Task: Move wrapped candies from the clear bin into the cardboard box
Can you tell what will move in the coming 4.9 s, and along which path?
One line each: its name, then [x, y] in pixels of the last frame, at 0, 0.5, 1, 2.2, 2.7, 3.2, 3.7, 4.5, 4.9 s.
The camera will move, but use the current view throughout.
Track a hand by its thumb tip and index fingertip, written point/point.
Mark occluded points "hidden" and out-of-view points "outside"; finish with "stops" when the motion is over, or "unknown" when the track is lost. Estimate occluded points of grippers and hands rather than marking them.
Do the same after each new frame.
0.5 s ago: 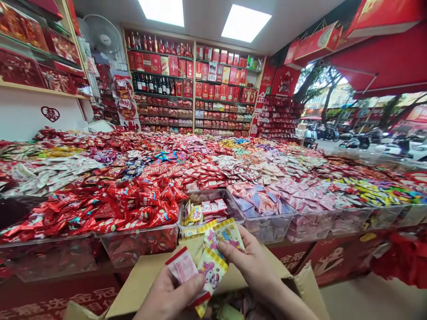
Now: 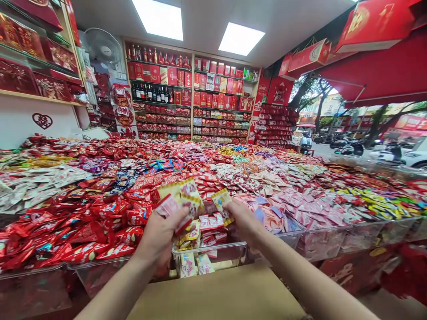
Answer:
bunch of yellow candy packets: [183, 197] [174, 188] [177, 193] [168, 198] [167, 198] [170, 198] [175, 194] [170, 195] [169, 194]
yellow cartoon candy packet: [223, 204] [194, 203] hidden [191, 221] stops
yellow cartoon candy packet: hidden hidden hidden hidden hidden [188, 201] [195, 198] [199, 195] [199, 197]
left hand: [194, 207]/[190, 200] [182, 199]/[176, 193] [185, 202]/[180, 195] [183, 203]/[181, 201] [183, 202]/[179, 201] [185, 203]/[180, 194] [189, 203]/[182, 194] [184, 202]/[179, 197] [183, 203]/[178, 198]
right hand: [219, 206]/[215, 207] [192, 203]/[193, 205] unknown

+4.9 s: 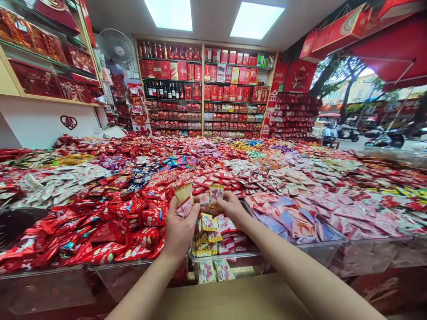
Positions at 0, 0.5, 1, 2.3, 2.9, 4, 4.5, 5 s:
bunch of yellow candy packets: [184, 194] [184, 197] [183, 196] [216, 196] [212, 203] [203, 209] hidden hidden
pink candy packet with red edges: [185, 207] [186, 208] [185, 210] [194, 209] [191, 211] [188, 208] [193, 210] [203, 201]
yellow cartoon candy packet: [215, 196] [212, 199] [212, 210] hidden hidden hidden hidden hidden
left hand: [200, 204]/[194, 198] [200, 204]/[194, 198] [200, 204]/[194, 198] [208, 203]/[205, 198] [209, 207]/[201, 202] [185, 199]/[178, 191] [187, 201]/[180, 191] [199, 201]/[190, 188]
right hand: [213, 201]/[215, 199] [213, 201]/[216, 200] [214, 204]/[215, 201] [222, 193]/[219, 191] [218, 200]/[214, 199] [200, 212]/[205, 202] [201, 209]/[205, 211] [204, 211]/[204, 208]

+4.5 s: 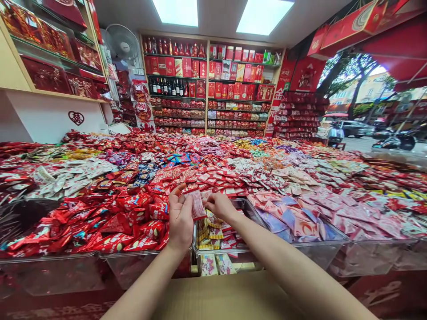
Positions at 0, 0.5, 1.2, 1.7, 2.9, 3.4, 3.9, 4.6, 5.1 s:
pink candy packet with red edges: [197, 204] [208, 197] [211, 200] hidden hidden hidden hidden hidden hidden
handful of yellow and pink candy packets: hidden hidden hidden hidden hidden hidden outside [207, 209] [221, 215]
left hand: [193, 195]/[185, 186] [204, 196]/[195, 184] [212, 200]/[208, 192] [219, 208]/[221, 207] [229, 217]/[231, 214] [228, 217]/[230, 216] [232, 216]/[237, 206] [210, 201]/[209, 198] [229, 208]/[223, 195]
right hand: [204, 205]/[209, 206] [209, 206]/[208, 203] [220, 197]/[223, 193] unknown

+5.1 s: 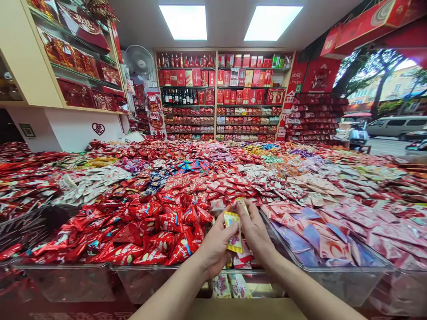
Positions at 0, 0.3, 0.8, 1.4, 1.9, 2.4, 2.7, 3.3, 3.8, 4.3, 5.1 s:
handful of yellow and pink candy packets: [234, 228] [229, 223] [226, 230] [227, 227] [222, 224] [258, 277] [258, 277] [237, 236] [224, 229] [222, 230] [223, 225]
small pink candy packet: hidden hidden hidden hidden hidden hidden hidden hidden [236, 219] [247, 214] [243, 215]
left hand: [243, 221]/[235, 205] [244, 222]/[234, 207] [238, 222]/[225, 206] [238, 225]/[228, 207] [231, 219]/[220, 200] [260, 293]/[296, 269] [259, 293]/[286, 264] [245, 237]/[241, 215] [237, 222]/[228, 212] [233, 218]/[227, 213] [237, 218]/[227, 210]
right hand: [240, 203]/[238, 200] [238, 212]/[229, 205] [241, 212]/[245, 204] [237, 216]/[233, 213] [247, 207]/[247, 207] [227, 208]/[235, 202] [220, 217]/[222, 217] [227, 197]/[228, 207] [241, 232]/[240, 220] [254, 221]/[258, 215] [251, 224]/[254, 213]

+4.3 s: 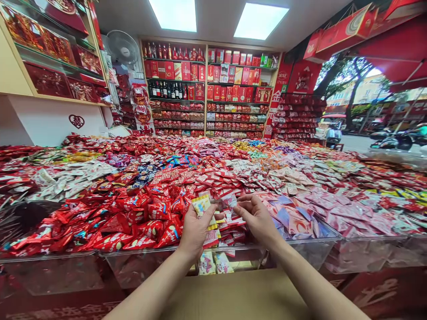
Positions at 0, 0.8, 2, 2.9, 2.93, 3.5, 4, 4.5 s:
handful of yellow and pink candy packets: [206, 216] [207, 212] [210, 216] [205, 223] [204, 221] [204, 218] [216, 208] [235, 203]
left hand: [216, 205]/[211, 202] [219, 205]/[212, 199] [210, 200]/[213, 195] [209, 209]/[204, 197] [209, 211]/[202, 197] [207, 207]/[197, 195] [214, 205]/[211, 197] [214, 207]/[208, 199]
right hand: [234, 208]/[238, 203] [231, 210]/[235, 201] [214, 213]/[214, 216] [232, 207]/[236, 205] [231, 209]/[235, 207] [223, 208]/[222, 209] [222, 212]/[219, 209] [239, 200]/[241, 197]

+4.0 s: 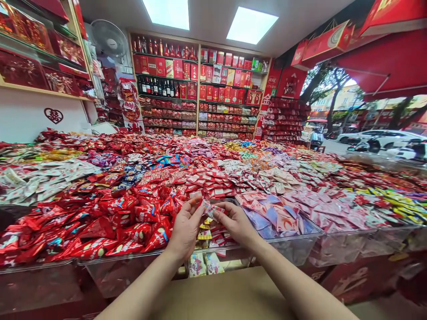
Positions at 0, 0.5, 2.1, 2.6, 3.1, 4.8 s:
handful of yellow and pink candy packets: [207, 209] [226, 204] hidden hidden hidden hidden
yellow and white candy packet: [213, 264] [213, 264] [215, 260] [214, 220] [213, 214] hidden
right hand: [213, 213]/[210, 210] [230, 200]/[232, 198] [207, 277]/[208, 270] [214, 225]/[214, 229] [213, 220]/[211, 222] [205, 263]/[197, 268]

